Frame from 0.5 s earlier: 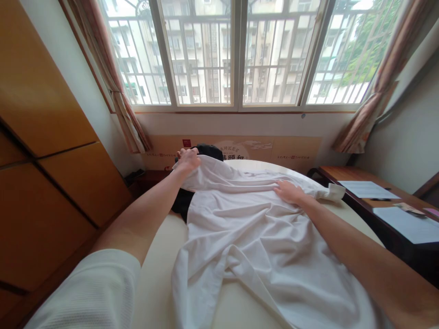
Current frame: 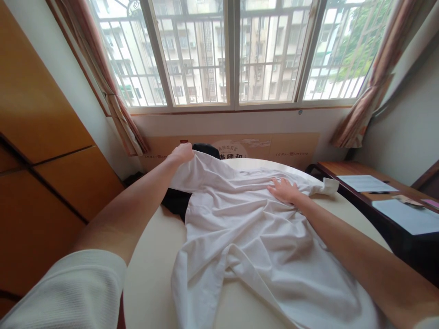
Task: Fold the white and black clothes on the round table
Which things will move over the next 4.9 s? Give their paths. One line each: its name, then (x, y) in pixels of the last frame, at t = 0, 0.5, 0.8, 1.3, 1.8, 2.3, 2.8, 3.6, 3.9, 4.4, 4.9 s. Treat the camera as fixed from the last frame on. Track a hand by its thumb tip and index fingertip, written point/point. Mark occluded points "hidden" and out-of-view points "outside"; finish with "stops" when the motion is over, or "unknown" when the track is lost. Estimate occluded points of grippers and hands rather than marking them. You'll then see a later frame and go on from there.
white long-sleeved shirt: (250, 228) (248, 227) (253, 229) (257, 231) (255, 226) (256, 226) (257, 231) (253, 234) (250, 237) (254, 235) (251, 235)
left hand: (193, 152)/(190, 151) (199, 147)/(199, 145) (245, 179)/(239, 176) (244, 180)/(233, 173) (243, 181)/(235, 174) (239, 178)/(234, 175) (266, 206)/(264, 203) (309, 295)/(305, 281) outside/(212, 325) (229, 201)/(234, 194) (195, 157)/(192, 156)
right hand: (267, 186)/(272, 179) (265, 187)/(272, 179) (263, 188)/(267, 180) (287, 190)/(295, 193) (287, 180)/(294, 177) (272, 184)/(277, 177) (268, 185)/(272, 177) (271, 183)/(274, 177) (270, 183)/(274, 177) (270, 184)/(274, 177) (271, 187)/(275, 179)

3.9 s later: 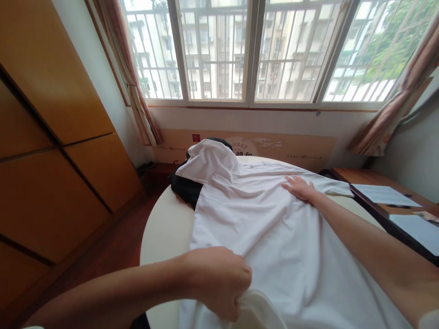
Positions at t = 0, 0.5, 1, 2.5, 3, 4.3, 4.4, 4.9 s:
white long-sleeved shirt: (262, 230) (262, 231) (258, 230) (266, 217) stops
left hand: (232, 312)/(222, 303) (241, 194)/(245, 188) (209, 149)/(206, 148) (248, 179)/(244, 173) (247, 180)/(244, 173) (247, 180)/(244, 174) (247, 180)/(244, 173) (242, 174)/(240, 171)
right hand: (281, 183)/(285, 177) (281, 183)/(285, 177) (282, 187)/(286, 179) (238, 255)/(230, 219) (236, 271)/(222, 229) (238, 272)/(224, 229) (239, 277)/(223, 233) (243, 306)/(214, 263)

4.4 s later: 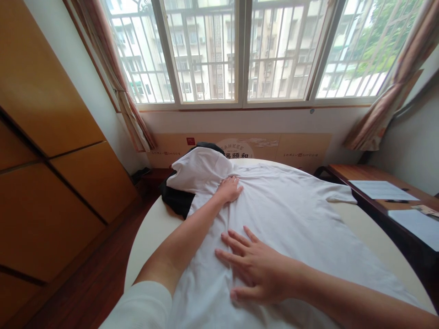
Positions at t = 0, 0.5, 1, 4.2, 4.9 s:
white long-sleeved shirt: (261, 225) (261, 228) (262, 226) (252, 230) (251, 229)
left hand: (242, 187)/(238, 179) (236, 180)/(235, 177) (243, 177)/(236, 168) (248, 187)/(245, 178) (246, 187)/(244, 177)
right hand: (231, 307)/(214, 252) outside/(202, 293) (233, 324)/(204, 287) (259, 159)/(261, 158) unknown

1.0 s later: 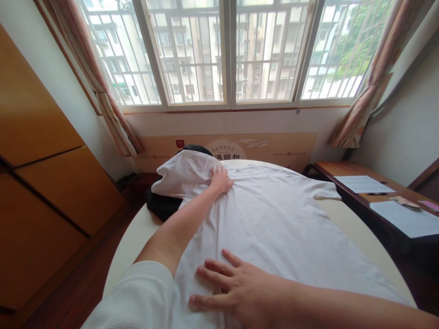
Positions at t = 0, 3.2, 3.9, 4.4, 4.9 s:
white long-sleeved shirt: (252, 228) (244, 233) stops
left hand: (233, 179)/(225, 170) (238, 189)/(235, 180) (236, 189)/(234, 179) (238, 192)/(238, 181) (236, 188)/(236, 185)
right hand: outside/(189, 304) (248, 160)/(250, 159) unknown

